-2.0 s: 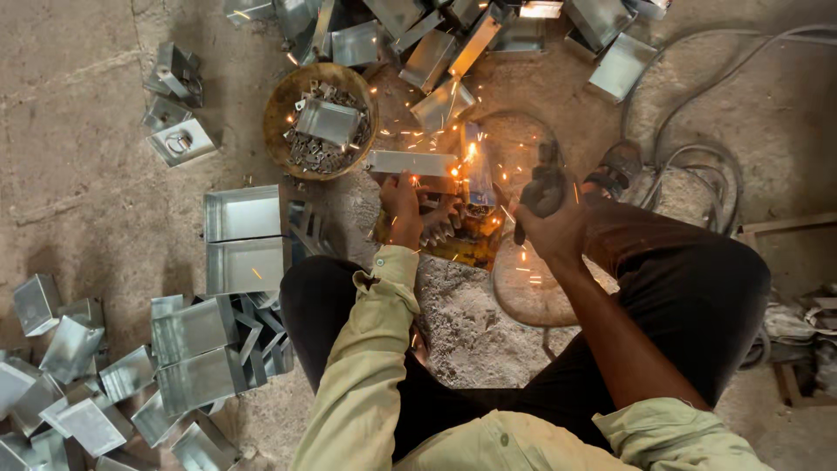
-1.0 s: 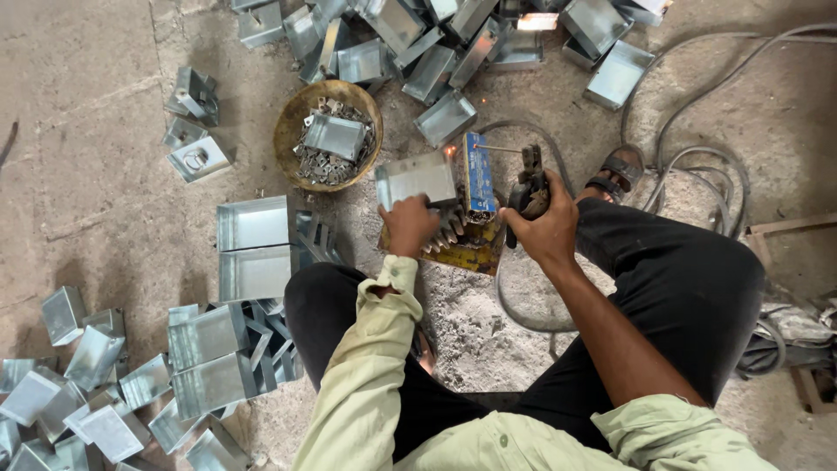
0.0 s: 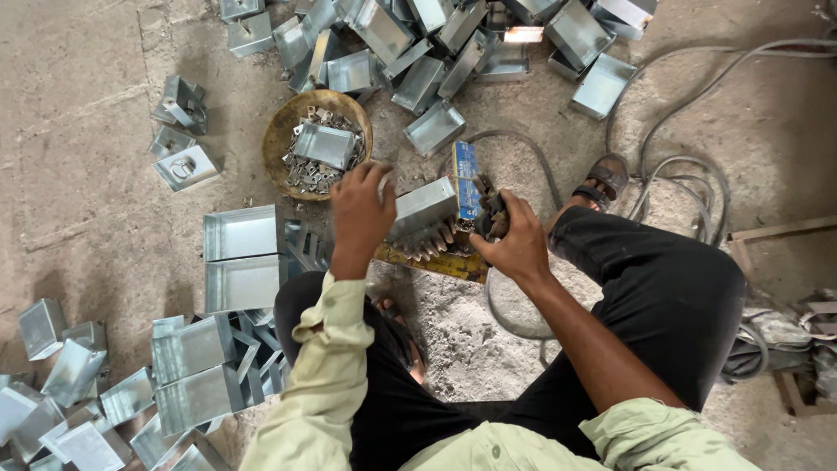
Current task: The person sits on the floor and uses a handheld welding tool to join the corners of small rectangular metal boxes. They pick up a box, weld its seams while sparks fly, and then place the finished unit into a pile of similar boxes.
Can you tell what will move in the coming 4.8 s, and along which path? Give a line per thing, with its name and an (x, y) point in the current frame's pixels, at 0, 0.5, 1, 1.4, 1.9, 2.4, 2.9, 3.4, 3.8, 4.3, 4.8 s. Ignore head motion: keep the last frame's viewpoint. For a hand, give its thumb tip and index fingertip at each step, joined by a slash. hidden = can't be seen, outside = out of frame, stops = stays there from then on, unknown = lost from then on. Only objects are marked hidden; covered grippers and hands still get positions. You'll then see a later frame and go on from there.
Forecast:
black welding electrode holder: (490, 212) (489, 211) (490, 209) (490, 209) (490, 207) (505, 202) (505, 200) (484, 213) stops
small rectangular metal box: (421, 209) (421, 209) (421, 209) (421, 209) (421, 209) (421, 209) (392, 160) (400, 183) stops
left hand: (390, 184)/(389, 169) (365, 181)/(359, 170) (365, 184)/(362, 176) (365, 184)/(362, 177) (367, 183)/(362, 177) (393, 192)/(384, 170) (411, 178)/(389, 176) (400, 183)/(399, 189) (402, 187)/(407, 191) stops
right hand: (475, 236)/(502, 192) (473, 240)/(491, 206) (475, 232)/(502, 187) (476, 234)/(502, 189) (479, 232)/(498, 189) (484, 227)/(511, 188) (484, 223)/(515, 184) (469, 239)/(497, 195) stops

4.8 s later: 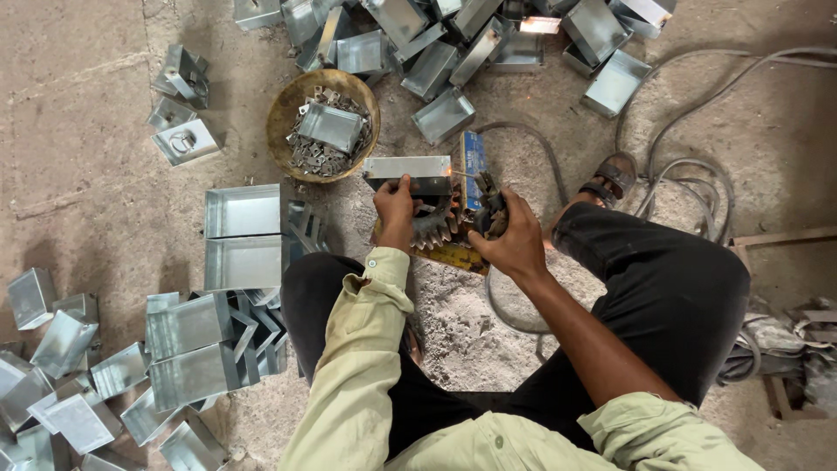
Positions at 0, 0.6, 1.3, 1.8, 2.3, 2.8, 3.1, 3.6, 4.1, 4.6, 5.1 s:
black welding electrode holder: (490, 209) (494, 204) (519, 205) (537, 175) (532, 176) (515, 181) (506, 195) (501, 195) (507, 197) (501, 196) (500, 183)
small rectangular metal box: (408, 174) (412, 168) (411, 185) (95, 210) outside stops
small rectangular metal box: hidden hidden hidden (356, 324) (356, 324) (356, 324) (356, 324) (356, 324) (357, 323) (215, 248) (392, 155)
left hand: (405, 175)/(408, 183) (410, 174)/(411, 179) (413, 183)/(412, 184) (60, 253)/(56, 245) (306, 395)/(300, 378) (379, 343)/(357, 331) (383, 336)/(370, 331) (382, 342)/(378, 340) (353, 345)/(342, 331) (238, 315)/(184, 306) (388, 182)/(375, 140)
right hand: (473, 232)/(502, 185) (469, 233)/(493, 193) (494, 224)/(521, 189) (519, 202)/(542, 184) (518, 200)/(538, 183) (499, 202)/(520, 178) (489, 213)/(513, 176) (481, 213)/(510, 177) (487, 199)/(512, 179) (506, 167)/(492, 185) (489, 176)/(496, 174)

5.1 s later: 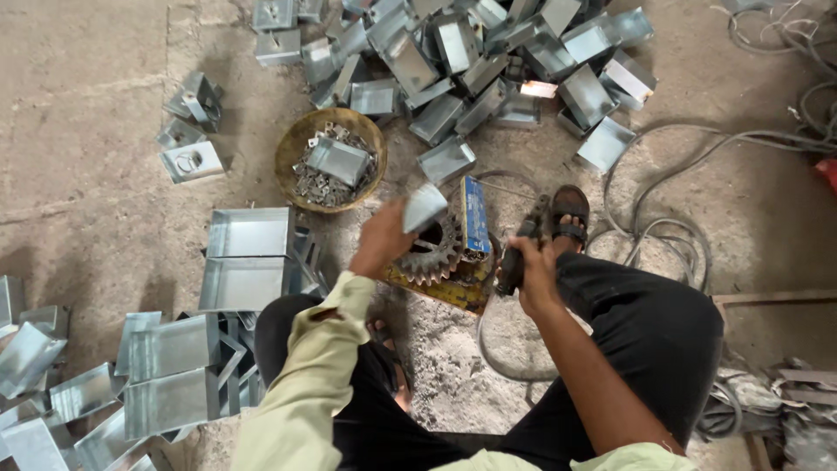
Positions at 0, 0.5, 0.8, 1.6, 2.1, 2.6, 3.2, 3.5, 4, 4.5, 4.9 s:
black welding electrode holder: (523, 246) (494, 248) (489, 248) (486, 245) (493, 249) (504, 242) (495, 248) stops
small rectangular metal box: (421, 209) (431, 227) (420, 228) (420, 228) (420, 228) (430, 228) (413, 211) stops
left hand: (413, 233)/(406, 194) (418, 245)/(421, 201) (409, 209)/(396, 173) (368, 190)/(362, 172) (352, 179)/(339, 156) (427, 241)/(419, 205) (414, 210)/(410, 211) (412, 213)/(409, 219) stops
right hand: (514, 239)/(518, 238) (473, 271)/(506, 232) (469, 270)/(500, 229) (469, 269)/(495, 231) (474, 268)/(503, 230) (477, 260)/(516, 225) (470, 269)/(506, 233) (468, 268)/(501, 229) stops

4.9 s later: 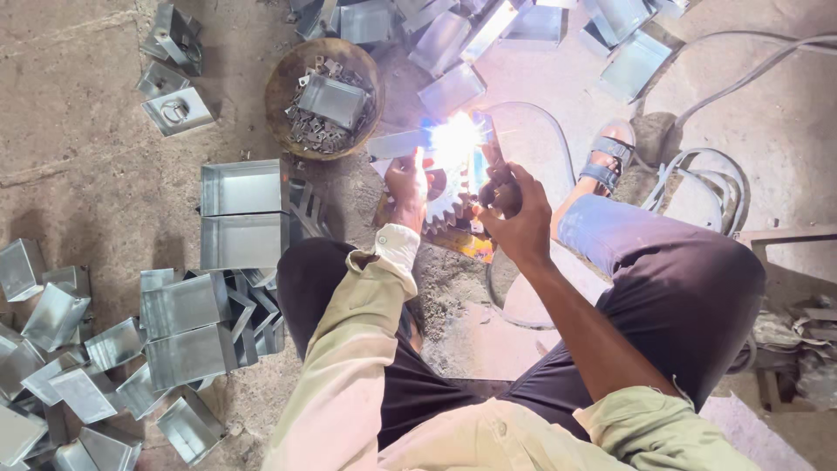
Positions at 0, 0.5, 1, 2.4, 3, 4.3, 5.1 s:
black welding electrode holder: (500, 183) (514, 179) (519, 182) (513, 189) (509, 193) (524, 181) (508, 190)
small rectangular metal box: (415, 147) (416, 150) (418, 156) (439, 176) (422, 181) (422, 181) (412, 158)
left hand: (417, 149)/(418, 153) (420, 150)/(422, 159) (420, 155)/(424, 160) (424, 158)/(428, 137) (347, 142)/(338, 129) (352, 135)/(346, 121) (405, 153)/(400, 152)
right hand: (480, 209)/(509, 164) (487, 200)/(531, 159) (491, 202)/(534, 162) (492, 212)/(527, 167) (493, 217)/(520, 173) (498, 203)/(539, 164) (487, 215)/(519, 171)

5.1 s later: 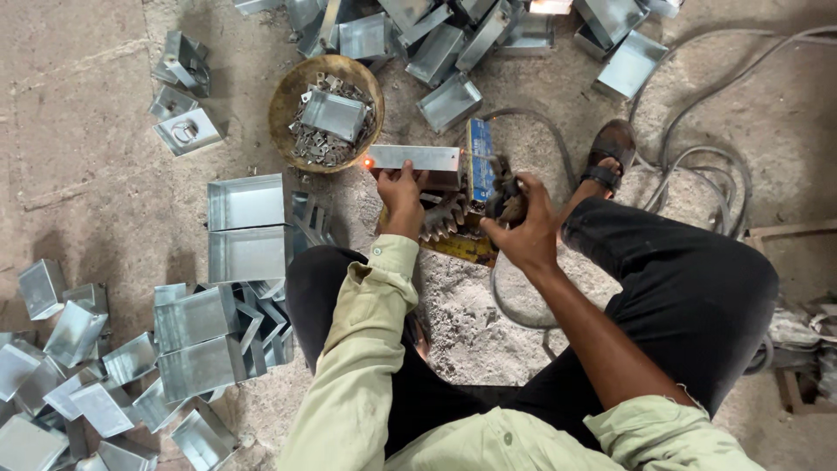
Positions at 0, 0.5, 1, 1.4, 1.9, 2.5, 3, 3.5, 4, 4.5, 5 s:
black welding electrode holder: (506, 195) (498, 200) (497, 203) (509, 198) (518, 198) (532, 166) (537, 177) (534, 190) (530, 186) (526, 188) (548, 191)
small rectangular metal box: (415, 165) (415, 162) (416, 167) (421, 168) (410, 178) (183, 147) (41, 387) stops
small rectangular metal box: hidden hidden hidden hidden hidden hidden (284, 352) (284, 352) (312, 345) (329, 355) (337, 426)
left hand: (407, 161)/(403, 160) (409, 162)/(411, 169) (413, 163)/(412, 167) (411, 163)/(409, 163) (399, 170)/(397, 168) (140, 248)/(166, 227) (339, 368)/(332, 361) (373, 360)/(370, 349) (350, 356)/(332, 344) (356, 359)/(348, 343) (361, 374)/(345, 383)
right hand: (486, 220)/(516, 176) (484, 226)/(507, 178) (484, 226)/(505, 181) (493, 223)/(522, 181) (491, 222)/(530, 181) (517, 192)/(541, 164) (524, 188)/(541, 175) (513, 212)/(543, 172) (515, 191)/(544, 160) (525, 156)/(528, 173) (540, 168)/(555, 155)

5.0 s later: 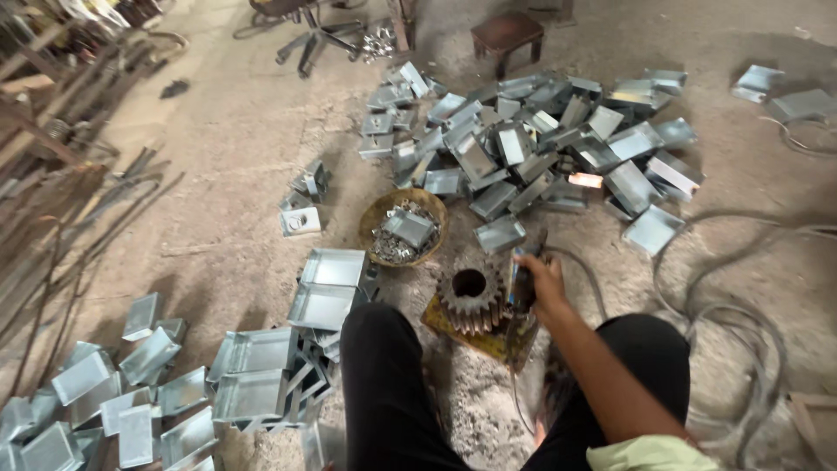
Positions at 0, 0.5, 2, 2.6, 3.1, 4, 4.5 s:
black welding electrode holder: (526, 279) (532, 297) (503, 261) (505, 260) (507, 259) (506, 258) (514, 257)
small rectangular metal box: (318, 446) (285, 449) (452, 257) (450, 247) (450, 247) (450, 247) (458, 248)
left hand: (348, 422)/(330, 433) (321, 441)/(296, 451) (440, 247)/(435, 224) (417, 232)/(414, 221) (417, 240)/(417, 233) (417, 239)/(416, 233) (451, 260)/(444, 231)
right hand: (520, 259)/(534, 257) (519, 273)/(526, 277) (486, 276)/(514, 247) (488, 276)/(514, 248) (490, 274)/(515, 248) (486, 273)/(511, 248) (492, 270)/(519, 249)

